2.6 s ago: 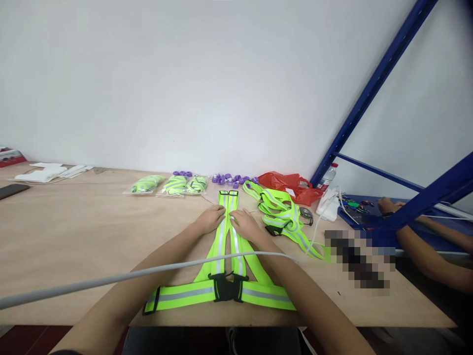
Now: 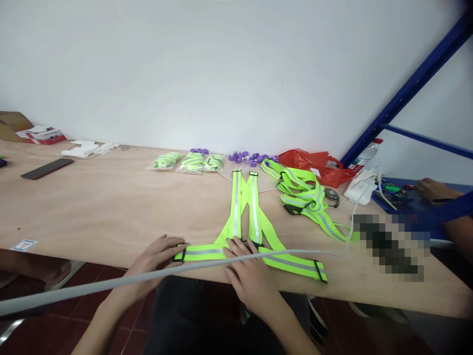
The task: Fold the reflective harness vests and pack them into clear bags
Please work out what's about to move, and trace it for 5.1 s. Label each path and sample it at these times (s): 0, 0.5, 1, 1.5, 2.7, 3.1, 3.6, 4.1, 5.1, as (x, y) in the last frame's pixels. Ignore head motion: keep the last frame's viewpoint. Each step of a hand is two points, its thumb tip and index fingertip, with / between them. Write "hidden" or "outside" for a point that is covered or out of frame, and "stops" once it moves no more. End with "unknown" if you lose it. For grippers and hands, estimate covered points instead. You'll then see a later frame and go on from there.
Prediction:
left hand: (179, 262)/(189, 248) (197, 245)/(191, 211) (185, 229)/(187, 218) (215, 252)/(212, 239) (258, 257)/(268, 251) (257, 263)/(268, 256) (250, 258)/(258, 252) (239, 275)/(256, 262) (285, 299)/(287, 262)
right hand: (227, 267)/(219, 250) (230, 278)/(224, 254) (226, 271)/(219, 251) (226, 274)/(223, 249) (229, 292)/(226, 269) (281, 279)/(270, 265) (275, 266)/(269, 260) (277, 263)/(267, 251) (324, 278)/(318, 250)

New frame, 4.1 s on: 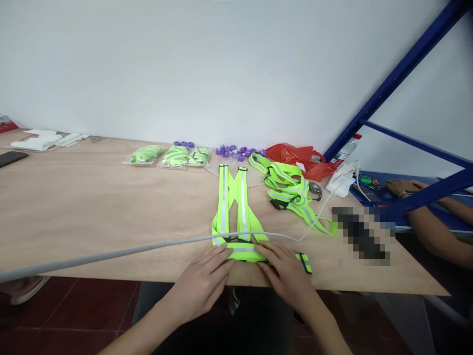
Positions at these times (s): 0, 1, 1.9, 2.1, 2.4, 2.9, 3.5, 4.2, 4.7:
left hand: (223, 275)/(241, 261) (269, 294)/(272, 257) (273, 293)/(271, 259) (270, 293)/(269, 259) (266, 293)/(270, 257) (263, 289)/(259, 255) (262, 290)/(258, 263) (254, 292)/(255, 273) (246, 301)/(253, 280)
right hand: (262, 259)/(253, 248) (306, 269)/(301, 243) (303, 267)/(295, 248) (302, 266)/(295, 248) (303, 264)/(297, 247) (306, 256)/(299, 237) (248, 260)/(244, 240) (227, 251)/(226, 236) (222, 259)/(220, 246)

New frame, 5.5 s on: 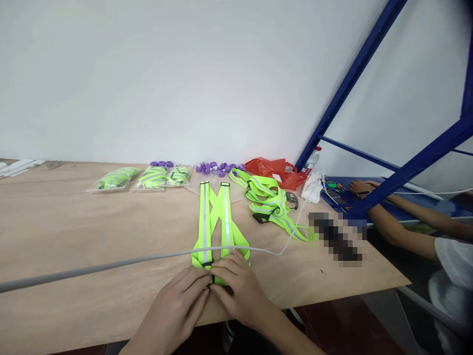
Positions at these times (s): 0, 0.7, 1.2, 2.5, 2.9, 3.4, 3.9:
neon yellow reflective harness vest: (219, 243) (220, 242) (219, 243) (216, 253) (213, 269) (212, 266) (214, 260)
left hand: (206, 288)/(218, 280) (212, 283)/(221, 278) (209, 282)/(225, 276) (208, 316)/(220, 286) (193, 321)/(217, 309) (205, 322)/(217, 300) (211, 273)/(212, 278)
right hand: (213, 284)/(207, 277) (237, 286)/(232, 252) (238, 286)/(233, 247) (228, 316)/(216, 290) (245, 321)/(222, 309) (245, 316)/(230, 307) (235, 275)/(230, 277)

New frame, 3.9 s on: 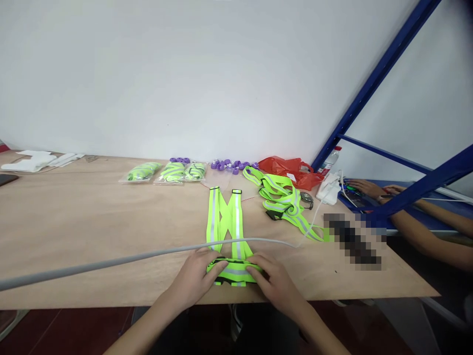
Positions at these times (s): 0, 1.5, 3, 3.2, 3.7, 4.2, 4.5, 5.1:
neon yellow reflective harness vest: (229, 248) (228, 262) (242, 263) (242, 258) stops
left hand: (226, 259)/(227, 264) (212, 299)/(227, 273) (222, 295)/(237, 266) (227, 291)/(235, 271) (215, 279)/(238, 255) (240, 312)/(258, 275) (236, 308)/(257, 276) (232, 296)/(256, 276)
right hand: (248, 264)/(243, 266) (253, 295)/(242, 278) (269, 290)/(257, 282) (269, 283)/(260, 278) (268, 279)/(258, 272) (262, 244)/(258, 248) (253, 211)/(253, 208) (248, 209)/(245, 199)

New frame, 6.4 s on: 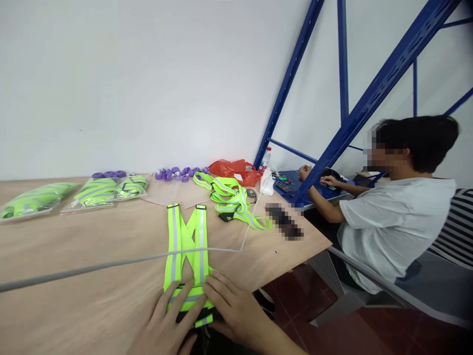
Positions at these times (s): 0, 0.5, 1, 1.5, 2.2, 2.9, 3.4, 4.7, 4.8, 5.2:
neon yellow reflective harness vest: (189, 274) (188, 283) (185, 268) (185, 261) (186, 260) (190, 260) (189, 260) (191, 262) stops
left hand: (184, 320)/(204, 296) (171, 327)/(187, 310) (179, 299)/(189, 286) (182, 265)/(180, 266) (193, 291)/(190, 262) (193, 289)/(193, 260) (194, 283)/(192, 260) (195, 291)/(195, 264) (196, 292)/(194, 265) (197, 295)/(196, 267)
right hand: (206, 328)/(200, 288) (216, 315)/(202, 299) (210, 287)/(202, 286) (203, 258)/(198, 247) (202, 245)/(198, 241) (217, 276)/(217, 264) (209, 274)/(211, 269) (219, 263)/(211, 258) (218, 266)/(208, 258) (202, 294)/(201, 254)

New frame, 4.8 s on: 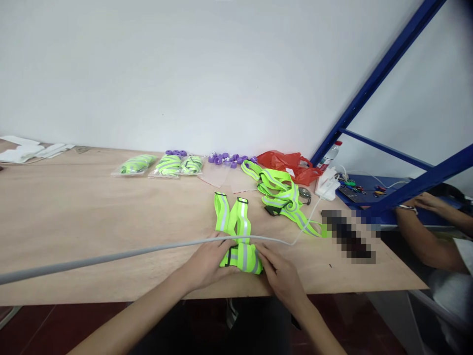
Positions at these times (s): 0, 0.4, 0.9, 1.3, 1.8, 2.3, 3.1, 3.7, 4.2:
neon yellow reflective harness vest: (236, 243) (236, 246) (235, 264) (233, 275) (233, 257) (234, 251) (232, 254) (233, 284) (234, 258)
left hand: (239, 270)/(239, 247) (240, 273)/(241, 249) (235, 305)/(243, 270) (224, 309)/(236, 282) (231, 270)/(231, 262) (230, 241)/(231, 239) (237, 281)/(238, 235) (231, 313)/(232, 284) (230, 238)/(228, 244)
right hand: (261, 256)/(251, 244) (243, 274)/(246, 239) (239, 305)/(233, 270) (251, 307)/(235, 283) (243, 264)/(237, 266) (245, 232)/(234, 235) (233, 280)/(231, 243) (241, 304)/(235, 280) (239, 242)/(237, 241)

